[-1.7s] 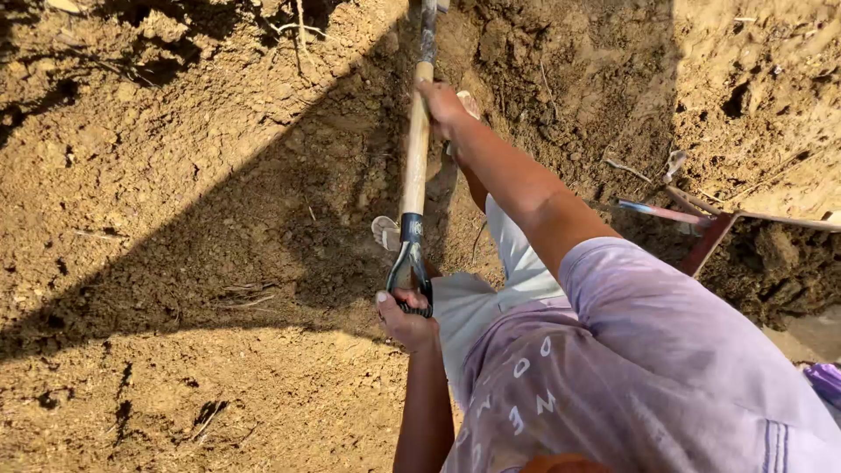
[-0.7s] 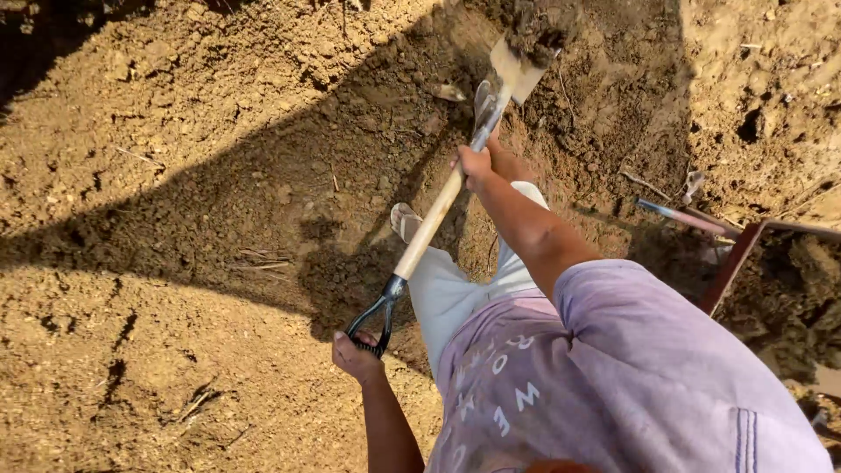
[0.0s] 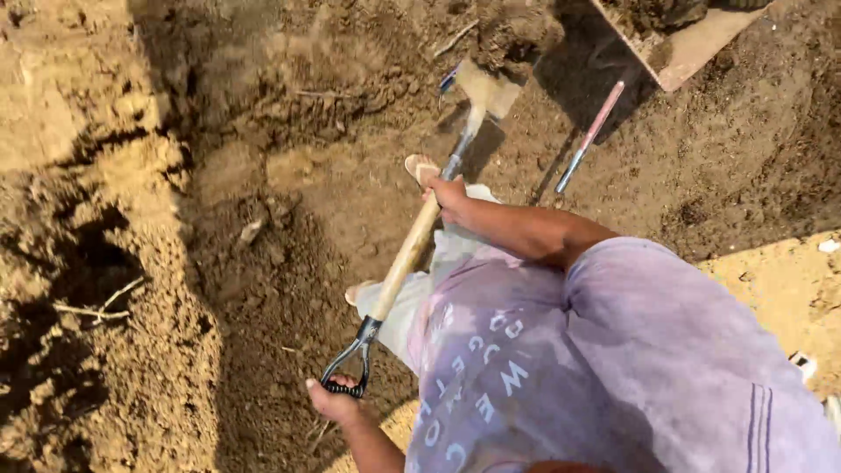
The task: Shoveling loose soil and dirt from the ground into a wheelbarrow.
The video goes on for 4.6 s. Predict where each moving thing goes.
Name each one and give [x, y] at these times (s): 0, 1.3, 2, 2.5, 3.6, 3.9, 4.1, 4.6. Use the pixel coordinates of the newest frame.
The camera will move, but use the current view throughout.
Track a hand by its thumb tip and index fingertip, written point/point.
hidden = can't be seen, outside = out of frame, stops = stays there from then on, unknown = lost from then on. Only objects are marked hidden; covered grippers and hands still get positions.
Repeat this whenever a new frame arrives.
wooden-shaft shovel with black D-grip: [427, 214] [284, 252] [150, 312] [98, 305] outside outside outside outside
left hand: [306, 381]/[332, 379] [381, 426]/[400, 416] [215, 347]/[229, 347] [155, 371]/[172, 367] outside outside outside outside
right hand: [429, 177]/[436, 177] [282, 251]/[289, 245] [202, 321]/[216, 314] [158, 319]/[184, 320] [37, 280]/[87, 303] [28, 256]/[79, 278] outside/[16, 320] [323, 116]/[324, 118]

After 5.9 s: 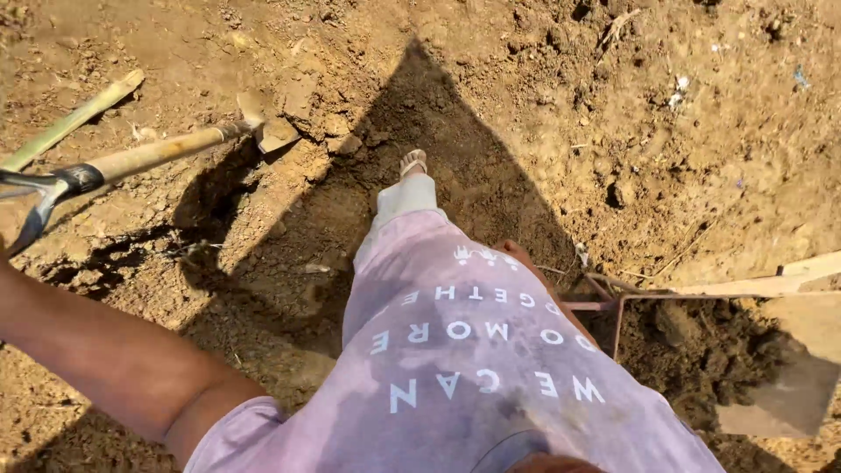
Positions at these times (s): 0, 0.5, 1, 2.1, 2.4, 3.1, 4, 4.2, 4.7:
wooden-shaft shovel with black D-grip: hidden hidden [377, 64] [331, 176] [365, 145] [424, 116] [420, 118] [446, 112] [550, 72]
right hand: [494, 246]/[494, 247] [579, 141]/[574, 144] [648, 10]/[644, 16] [397, 50]/[397, 48] [350, 13]/[351, 11] [391, 47]/[390, 44] [367, 123]/[372, 120] [375, 120]/[380, 114] [486, 103]/[487, 96]

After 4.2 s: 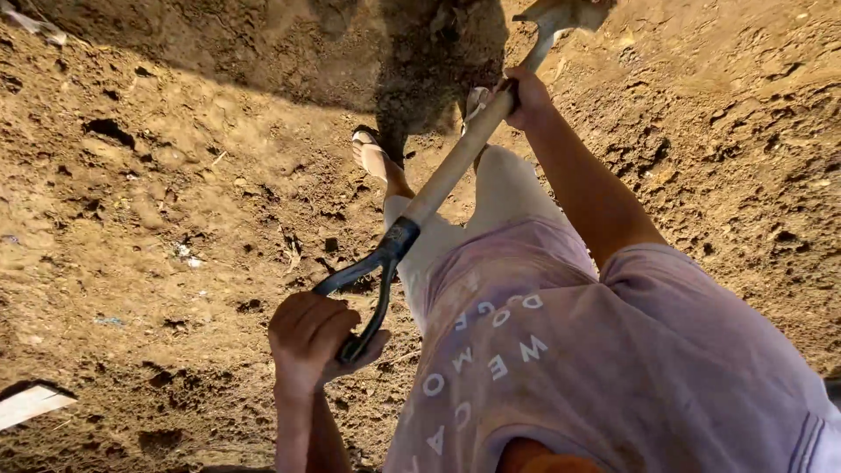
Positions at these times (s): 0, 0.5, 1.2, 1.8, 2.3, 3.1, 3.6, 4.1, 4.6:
wooden-shaft shovel with black D-grip: [467, 151] [357, 229] [394, 163] [420, 147] [438, 178] [240, 196] [314, 200] [334, 200] [379, 125]
left hand: [383, 325]/[351, 327] [216, 369]/[235, 375] [291, 236]/[302, 245] [312, 223]/[322, 230] [336, 261]/[345, 274] [345, 312]/[356, 323] [293, 342]/[307, 344] [259, 304]/[268, 309] [293, 218]/[304, 228]
right hand: [507, 69]/[504, 81] [388, 160]/[391, 166] [437, 102]/[437, 107] [465, 85]/[466, 89] [485, 108]/[485, 113] [165, 155]/[149, 122] [298, 125]/[304, 134] [340, 152]/[346, 153] [406, 70]/[407, 75]

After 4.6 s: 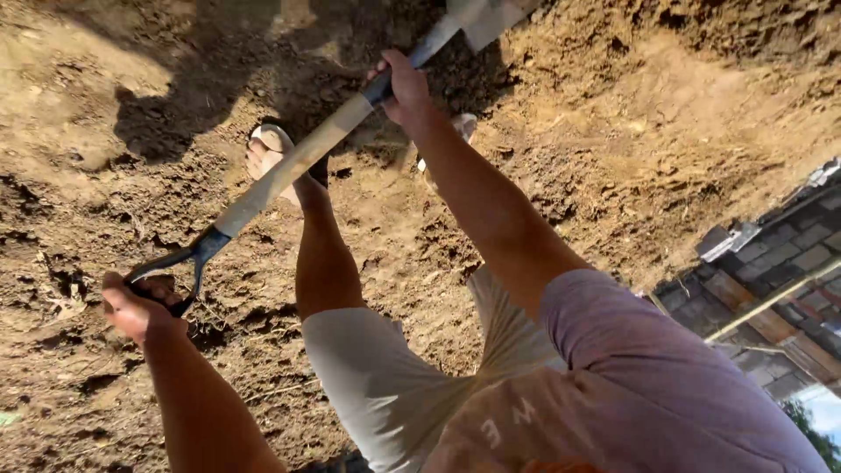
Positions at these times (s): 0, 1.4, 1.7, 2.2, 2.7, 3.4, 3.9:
left hand: [113, 274]/[139, 295] outside outside unknown

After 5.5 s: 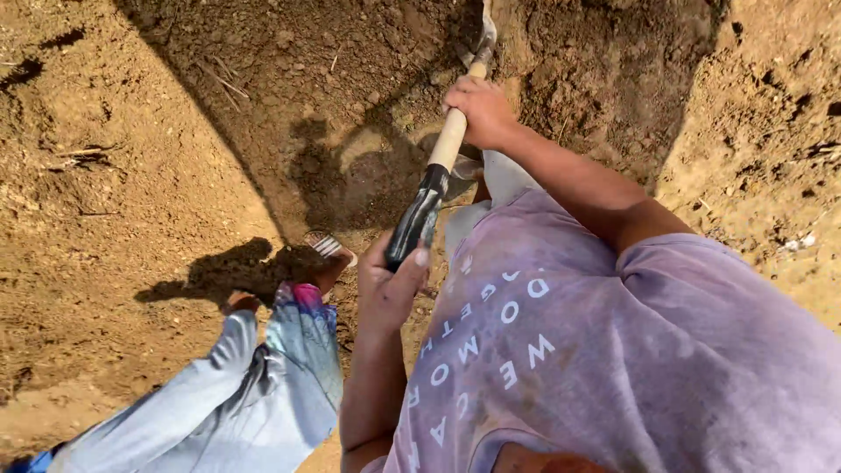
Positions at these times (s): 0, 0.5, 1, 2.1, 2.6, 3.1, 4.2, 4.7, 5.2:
wooden-shaft shovel with black D-grip: [455, 127] [440, 72] [395, 22] [314, 11] outside outside outside outside outside
left hand: [426, 253]/[424, 253] [369, 145]/[373, 166] [282, 66]/[291, 102] [241, 18]/[258, 64] outside/[221, 33] outside outside outside outside
right hand: [451, 127]/[449, 111] [430, 91]/[427, 63] [378, 45]/[387, 22] [355, 198]/[366, 200] outside outside [325, 5]/outside outside outside

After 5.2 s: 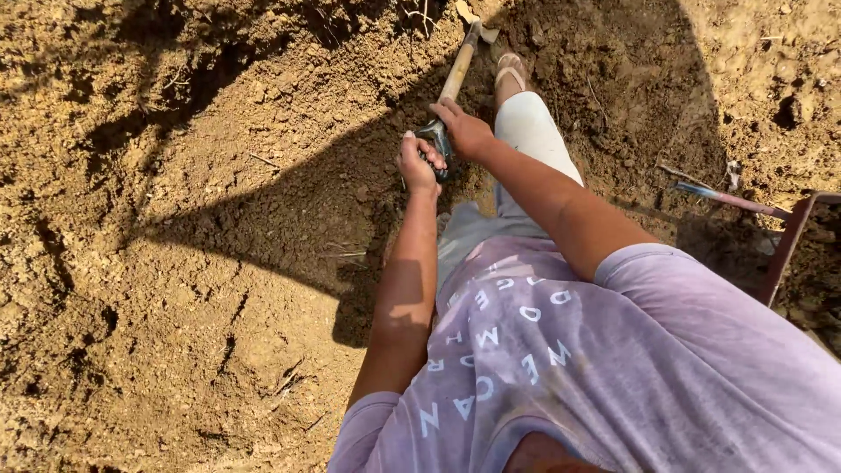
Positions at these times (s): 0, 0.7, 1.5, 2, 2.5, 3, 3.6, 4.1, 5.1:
wooden-shaft shovel with black D-grip: [456, 76] [435, 115] [466, 207] [494, 244] [736, 250] [690, 253] [588, 234] [549, 189] [529, 193]
left hand: [406, 136]/[423, 153] [355, 218]/[372, 222] [372, 323]/[391, 327] [352, 329]/[378, 342] [591, 208]/[595, 234] [721, 228]/[699, 248] [604, 430]/[600, 447] [555, 318]/[564, 337] [568, 294]/[560, 311]
right hand: [451, 143]/[436, 110] [445, 91]/[439, 105] [468, 181]/[471, 185] [492, 223]/[492, 226] [760, 235]/[758, 237] [658, 232]/[654, 232] [535, 200]/[531, 204] [493, 207]/[487, 211] [491, 179]/[492, 185]

